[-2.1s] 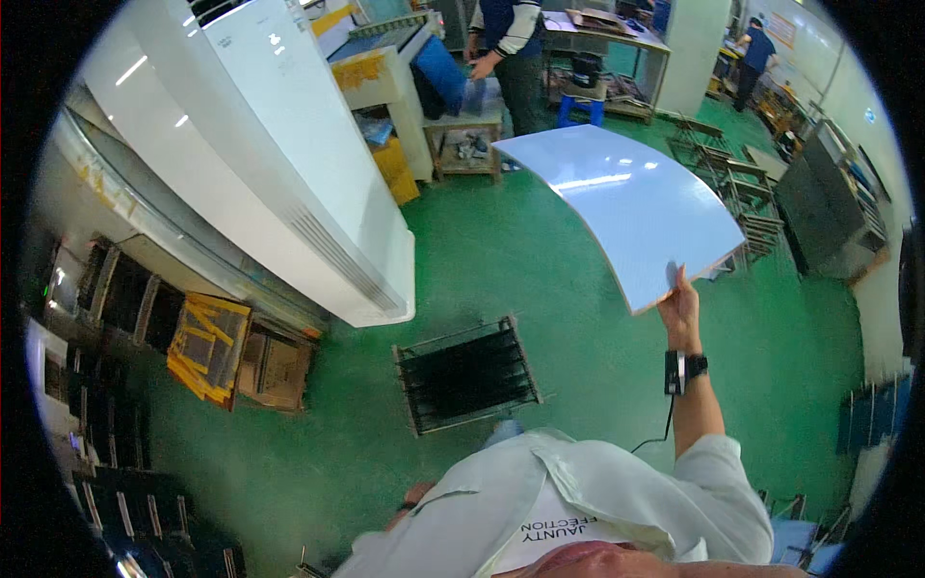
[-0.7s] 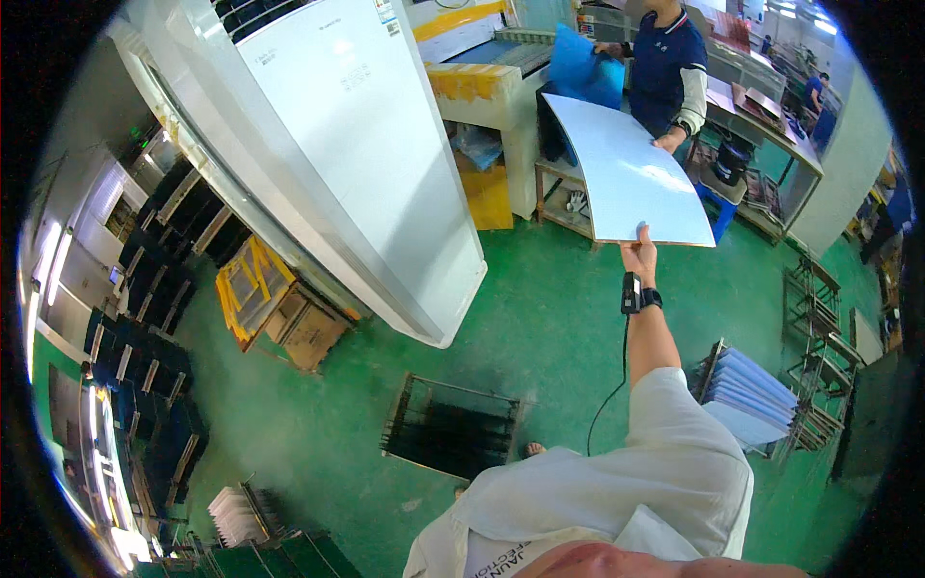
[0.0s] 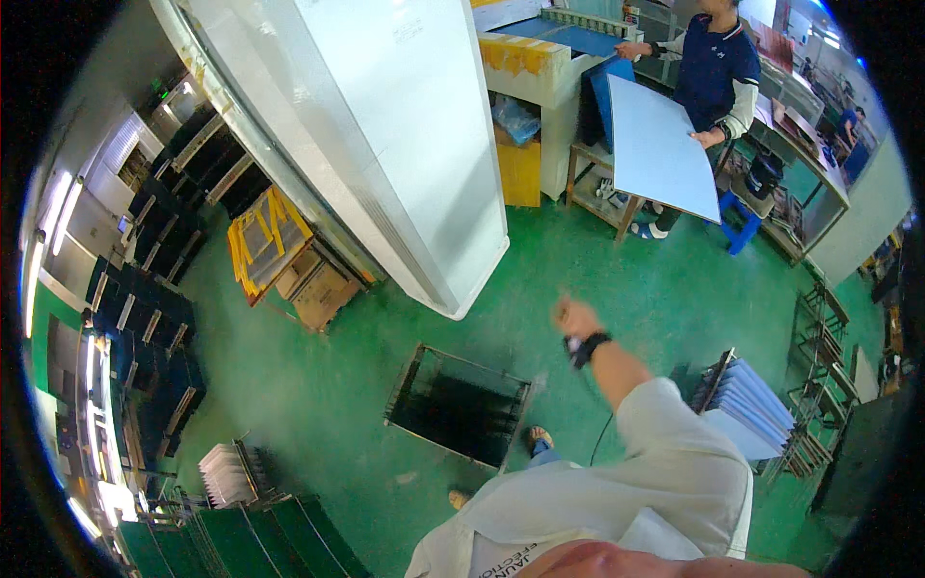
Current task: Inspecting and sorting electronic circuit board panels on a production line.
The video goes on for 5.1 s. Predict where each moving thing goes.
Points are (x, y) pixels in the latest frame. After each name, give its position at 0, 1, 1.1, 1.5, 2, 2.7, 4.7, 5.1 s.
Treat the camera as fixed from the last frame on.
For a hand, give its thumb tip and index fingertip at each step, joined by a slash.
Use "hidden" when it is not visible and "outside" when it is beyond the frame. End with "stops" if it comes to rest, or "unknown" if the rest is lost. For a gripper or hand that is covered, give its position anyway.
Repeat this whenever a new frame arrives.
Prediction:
left hand: (443, 483)/(439, 481) (367, 557)/(370, 554) (343, 539)/(351, 538) (311, 510)/(315, 513) (222, 454)/(223, 456) (205, 454)/(211, 453) (157, 505)/(159, 504) (134, 498)/(136, 494)
right hand: (556, 315)/(557, 318) (151, 523)/(143, 531) (141, 494)/(136, 504) (125, 402)/(123, 418) (141, 331)/(143, 330) (128, 422)/(129, 420) (123, 497)/(123, 496) (124, 491)/(126, 493)

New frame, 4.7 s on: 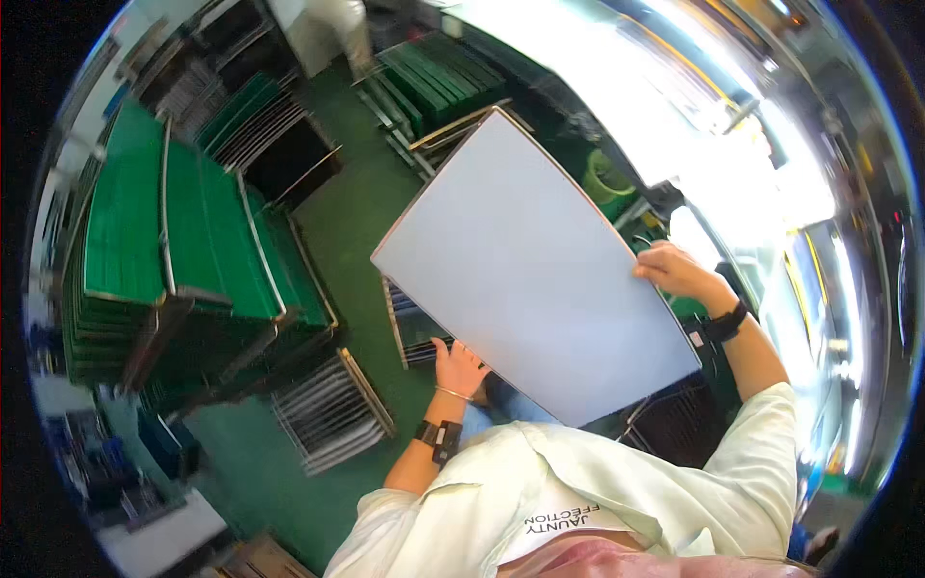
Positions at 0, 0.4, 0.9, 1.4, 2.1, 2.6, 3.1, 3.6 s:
pale blue circuit board panel: (528, 272) (613, 278) (719, 292) (733, 283) (734, 248) (747, 242) (756, 236) (753, 234)
clear film with fine dot pattern: hidden hidden hidden (693, 151) (693, 151) (693, 151) (693, 151) (784, 320)
left hand: (434, 338)/(472, 328) (554, 316)/(581, 322) (701, 299)/(708, 321) (718, 253)/(719, 282) (731, 250)/(726, 271) (745, 249)/(741, 264) (757, 239)/(752, 253) (747, 237)/(744, 250)
right hand: (637, 277)/(649, 275) (706, 269)/(703, 262) (773, 293)/(769, 284) (778, 266)/(771, 264) (764, 233)/(763, 229) (757, 302)/(748, 308) (712, 267)/(704, 266) (754, 428)/(749, 424)

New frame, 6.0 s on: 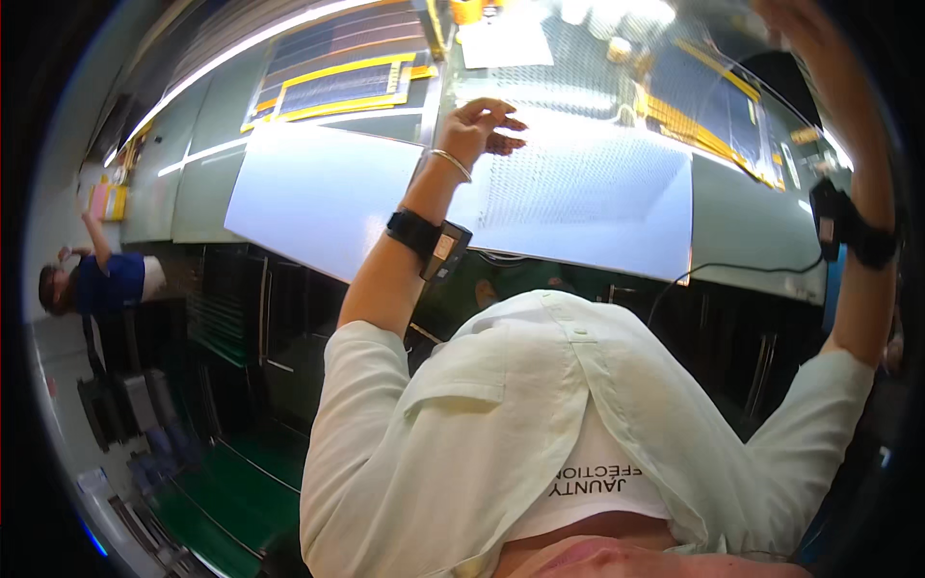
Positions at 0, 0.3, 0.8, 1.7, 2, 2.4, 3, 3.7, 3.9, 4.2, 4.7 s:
pale blue circuit board panel: (578, 195) (578, 195) (578, 195) (548, 187) (546, 191) (546, 218) (542, 204) (564, 194) (564, 205) stops
clear film with fine dot pattern: (607, 123) (598, 111) (558, 170) (414, 189) (334, 171) (319, 172) (319, 172) (309, 174) (304, 173) (308, 170) (299, 175)
left hand: (503, 109)/(513, 111) (425, 83)/(423, 77) (443, 277)/(452, 287) (502, 248)/(514, 260) (508, 263)/(523, 278) (504, 290)/(521, 304) (497, 284)/(507, 297) (312, 252)/(302, 260) (310, 239)/(292, 253) (315, 238)/(300, 255) (318, 241)/(303, 259)
right hand: (776, 11)/outside (782, 48)/(773, 51) (722, 172)/(717, 168) (520, 135)/(512, 133) (434, 143)/(436, 144) (592, 149)/(610, 154) (625, 140)/(625, 142) (615, 270)/(607, 253) (599, 276)/(593, 256) (482, 173)/(480, 165) (363, 141)/(372, 134)

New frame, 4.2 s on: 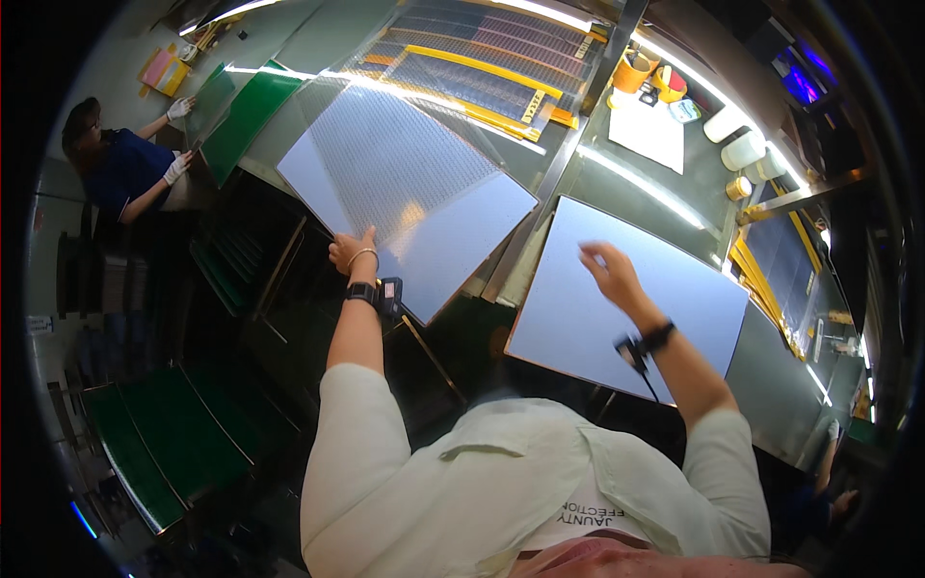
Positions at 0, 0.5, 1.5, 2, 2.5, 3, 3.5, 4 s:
clear film with fine dot pattern: (397, 156) (386, 157) (601, 304) (622, 322) (635, 325) (648, 330) stops
left hand: (374, 231)/(349, 240) (375, 236)/(351, 246) (452, 269)/(455, 262) (486, 322)/(487, 312) (508, 335)/(501, 314) (494, 335)/(485, 319) (485, 335)/(481, 331) (480, 341)/(476, 337)
right hand: (586, 260)/(586, 250) (474, 159)/(485, 154) (732, 311)/(724, 304) (678, 426)/(676, 435) (687, 427)/(685, 427) (701, 414)/(702, 407) stops

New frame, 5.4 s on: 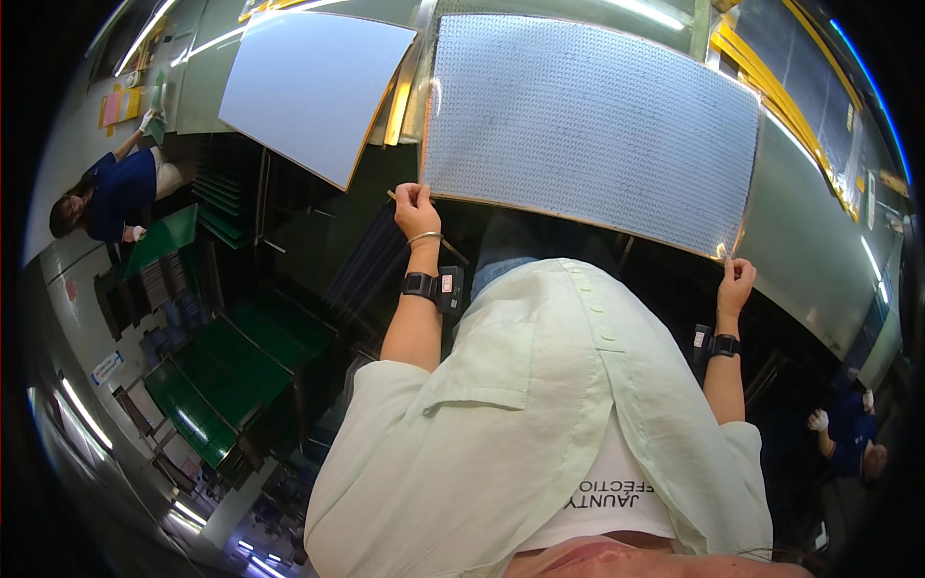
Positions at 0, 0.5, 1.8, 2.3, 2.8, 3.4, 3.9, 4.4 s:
pale blue circuit board panel: (593, 123) (593, 123) (593, 123) (601, 66) (604, 110) (614, 116) stops
pale blue circuit board panel: (315, 90) (315, 90) (315, 90) (315, 90) (312, 94) (304, 128) (304, 118) (328, 112)
left hand: (425, 186)/(420, 191) (427, 178)/(413, 162) (481, 33)/(464, 7) (283, 192)/(290, 210) (303, 168)/(317, 162) (314, 233)/(324, 213) (261, 201)/(284, 173) (313, 193)/(329, 169)
right hand: (729, 258)/(733, 266) (743, 137)/(756, 122) (627, 228)/(624, 193) (818, 160)/(810, 132) (691, 70)/(694, 59) (323, 93)/(323, 87) (320, 216)/(291, 213) (372, 246)/(353, 223)

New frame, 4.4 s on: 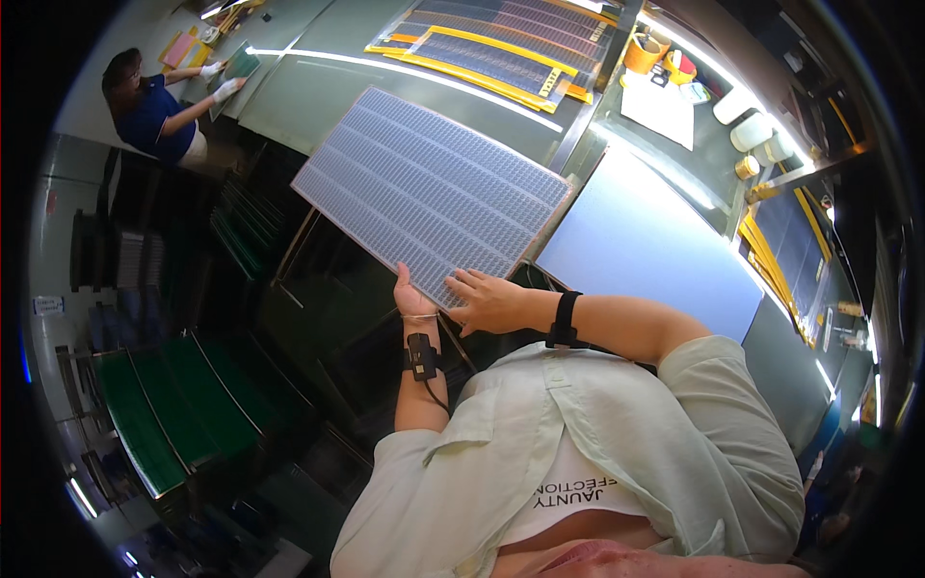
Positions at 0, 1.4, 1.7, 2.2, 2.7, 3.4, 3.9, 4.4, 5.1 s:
pale blue circuit board panel: (431, 191) (406, 190) (384, 166) (396, 167) stops
clear film with banded circuit pattern: (431, 191) (561, 155) (672, 257) (634, 311) (671, 276) (666, 277) (653, 274) stops
left hand: (399, 263)/(421, 247) (381, 211)/(386, 215) (416, 185)/(472, 190) (517, 223)/(509, 229) (604, 139)/(603, 141) (605, 141)/(603, 141) (597, 155)/(593, 145) (596, 157)/(601, 143) unknown
right hand: (467, 336)/(452, 309) (852, 221)/(850, 172) (825, 380)/(825, 349) (691, 401)/(689, 397) (703, 384)/(702, 387) (700, 390)/(698, 393) (700, 398)/(700, 401) (700, 399)/(701, 402) (745, 293)/(758, 288)

